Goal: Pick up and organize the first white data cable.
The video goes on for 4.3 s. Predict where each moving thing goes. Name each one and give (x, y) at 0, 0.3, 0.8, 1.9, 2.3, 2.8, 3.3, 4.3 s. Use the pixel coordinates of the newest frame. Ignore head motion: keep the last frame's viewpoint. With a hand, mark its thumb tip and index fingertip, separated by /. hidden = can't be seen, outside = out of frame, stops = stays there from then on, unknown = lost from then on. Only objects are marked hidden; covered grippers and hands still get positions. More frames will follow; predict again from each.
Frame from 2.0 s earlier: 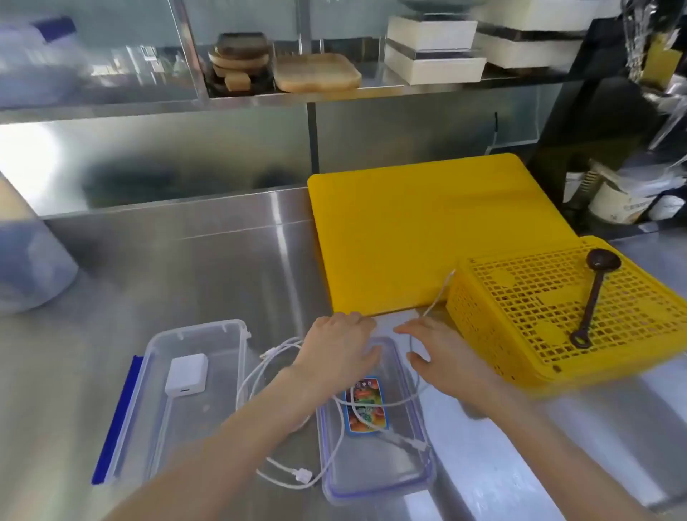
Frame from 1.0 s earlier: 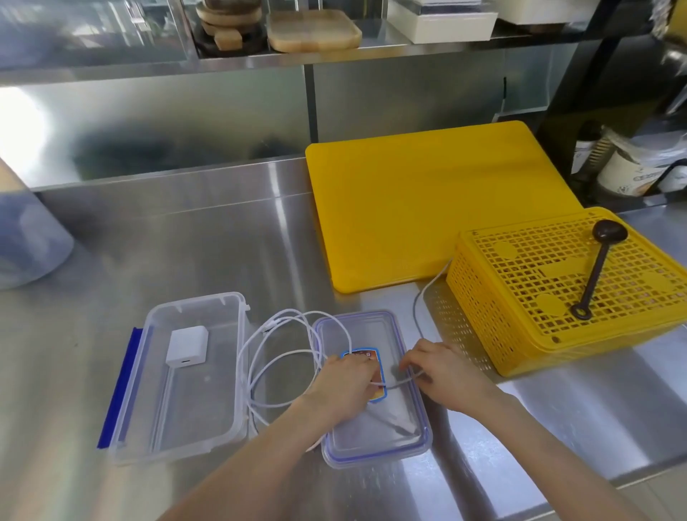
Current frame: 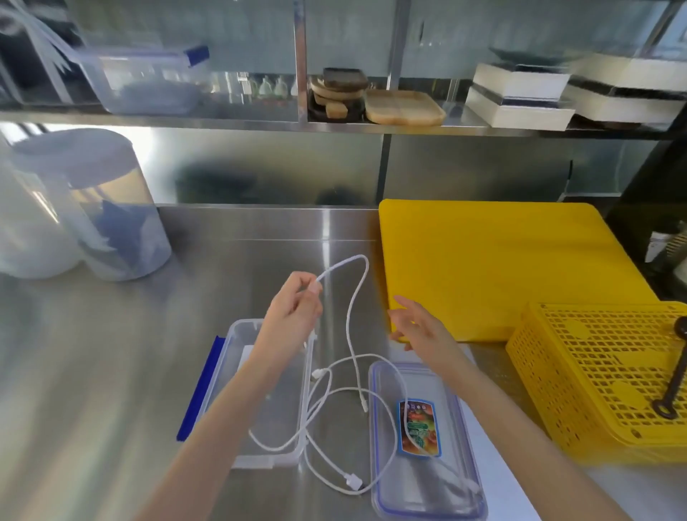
white data cable: (317, 322) (315, 309) (296, 317) (287, 298) (336, 295) (350, 290) (352, 338) (366, 338)
left hand: (314, 283)/(321, 296) (311, 278)/(320, 291) (273, 257)/(286, 266) (304, 222)/(335, 248) (348, 274)/(376, 268) (346, 278)/(380, 289) (367, 300)/(381, 329) (375, 306)/(385, 342)
right hand: (391, 313)/(391, 294) (351, 294)/(349, 290) (343, 355)/(350, 380) (414, 272)/(406, 293) (401, 274)/(404, 267) (371, 306)/(359, 303) (360, 293)/(351, 274) (387, 286)/(380, 300)

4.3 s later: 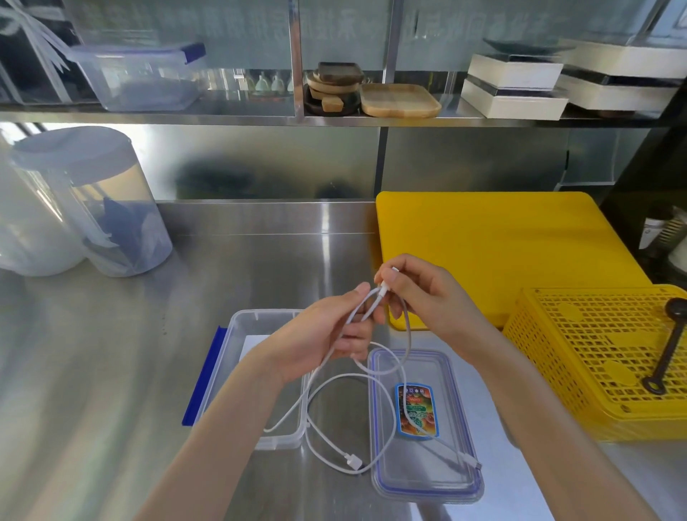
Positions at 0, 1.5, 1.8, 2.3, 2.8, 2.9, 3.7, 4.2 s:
white data cable: (363, 319) (349, 301) (368, 312) (345, 319) (337, 325) (343, 332) (373, 340) (363, 346)
left hand: (370, 288)/(380, 322) (301, 239)/(316, 262) (333, 277)/(354, 293) (339, 291)/(368, 299) (312, 291)/(307, 308) (322, 296)/(318, 315) (350, 298)/(359, 329) (336, 294)/(343, 323)
right hand: (382, 269)/(375, 282) (420, 276)/(405, 289) (418, 248)/(383, 256) (337, 315)/(345, 352) (360, 327)/(355, 330) (370, 318)/(364, 293) (381, 280)/(368, 287) (370, 284)/(356, 291)

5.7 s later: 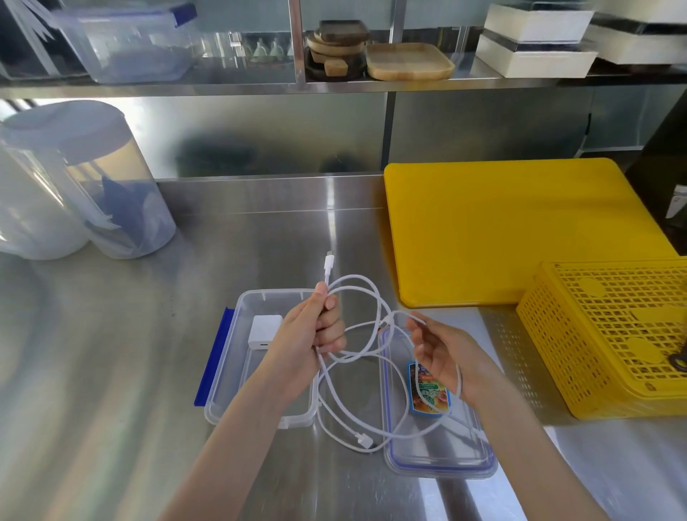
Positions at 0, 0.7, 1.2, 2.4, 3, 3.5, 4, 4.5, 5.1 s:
white data cable: (360, 344) (368, 356) (354, 342) (344, 365) (355, 350) (363, 339) (320, 338) (350, 355) (360, 330)
left hand: (323, 281)/(330, 311) (333, 289)/(341, 318) (324, 300)/(328, 328) (352, 297)/(344, 332) (351, 292)/(361, 314) (336, 297)/(348, 315) (283, 304)/(294, 321) (344, 317)/(344, 350) (348, 302)/(349, 321)
right hand: (420, 320)/(405, 318) (371, 337)/(366, 331) (425, 291)/(391, 305) (375, 318)/(354, 339) (359, 313)/(358, 337) (387, 294)/(363, 312) (480, 271)/(460, 275) (388, 298)/(376, 294) (370, 297)/(373, 325)

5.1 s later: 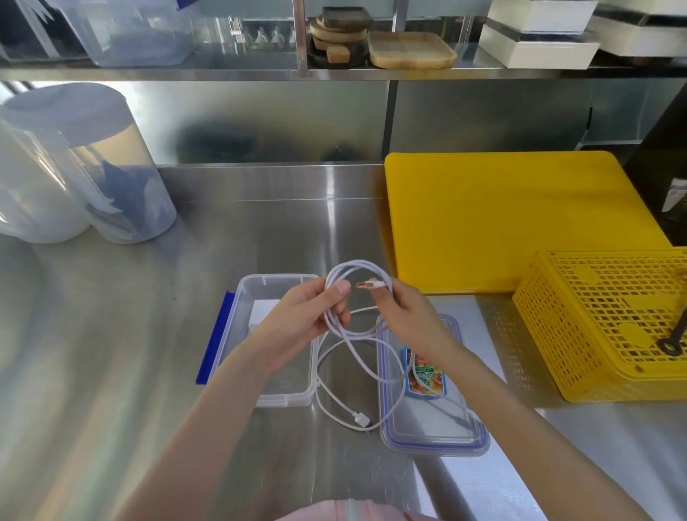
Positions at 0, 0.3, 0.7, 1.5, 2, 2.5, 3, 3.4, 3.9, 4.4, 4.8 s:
white data cable: (360, 309) (361, 306) (352, 315) (347, 325) (350, 331) (357, 307) (356, 322) (357, 340) (355, 319) (346, 328) (349, 322)
left hand: (348, 282)/(349, 300) (335, 270)/(338, 298) (320, 279)/(318, 305) (329, 294)/(333, 309) (355, 293)/(355, 309) (342, 278)/(347, 290) (337, 287)/(346, 312) (350, 303)/(350, 326) (333, 290)/(345, 295) (340, 280)/(350, 292) (337, 281)/(356, 292)
right hand: (370, 279)/(372, 306) (377, 276)/(369, 310) (435, 246)/(417, 259) (411, 262)/(400, 265) (344, 326)/(358, 322) (379, 271)/(368, 297) (407, 255)/(389, 272) (406, 258)/(399, 287) (384, 277)/(372, 270) (352, 308)/(347, 317) (354, 282)/(352, 311)

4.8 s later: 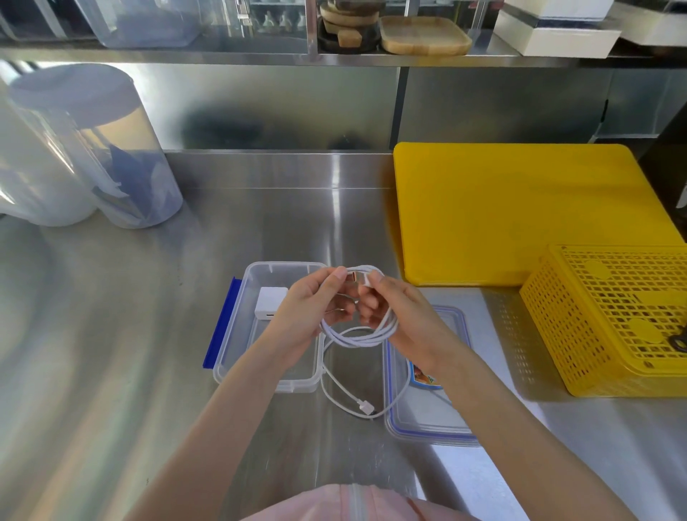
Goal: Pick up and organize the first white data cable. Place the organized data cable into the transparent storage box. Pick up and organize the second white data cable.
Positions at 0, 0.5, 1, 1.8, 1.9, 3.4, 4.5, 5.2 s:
white data cable: (360, 308) (321, 306) (275, 336) (272, 357) (276, 358) (299, 362) stops
white data cable: (375, 368) (375, 368) (375, 368) (375, 368) (375, 368) (376, 301) (377, 298) (397, 317)
left hand: (346, 269)/(365, 280) (306, 268)/(328, 270) (267, 311)/(272, 309) (267, 326)/(276, 324) (276, 319)/(283, 313) (368, 268)/(379, 273) (342, 256)/(355, 240) (364, 287)/(370, 267)
right hand: (364, 269)/(361, 298) (331, 278)/(321, 294) (293, 306)/(293, 303) (298, 321)/(288, 304) (307, 312)/(297, 290) (437, 234)/(423, 232) (395, 275)/(375, 269) (370, 285)/(362, 281)

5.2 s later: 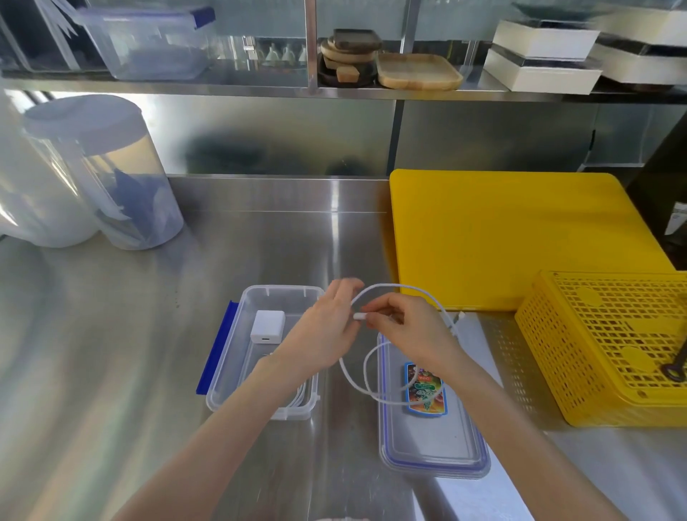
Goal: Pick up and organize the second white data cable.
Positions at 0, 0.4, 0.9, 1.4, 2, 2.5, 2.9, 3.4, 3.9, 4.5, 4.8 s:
white data cable: (392, 344) (388, 366) (394, 370) (386, 351) (396, 327) (356, 311) (351, 296) (354, 269) (370, 263) (363, 340) (368, 339)
left hand: (358, 313)/(365, 293) (360, 311)/(370, 318) (366, 320)/(370, 332) (361, 290)/(358, 315) (347, 290)/(359, 312) (306, 256)/(319, 277) (301, 260)/(319, 276) (332, 269)/(364, 267) (369, 284)/(383, 268) (353, 280)/(366, 290) (381, 303)/(382, 319)
right hand: (365, 311)/(357, 308) (370, 304)/(371, 302) (378, 305)/(374, 332) (399, 286)/(381, 288) (427, 262)/(416, 259) (373, 322)/(366, 339) (367, 306)/(349, 310) (364, 287)/(350, 293) (381, 278)/(361, 281) (376, 330)/(389, 344) (379, 316)/(392, 324)

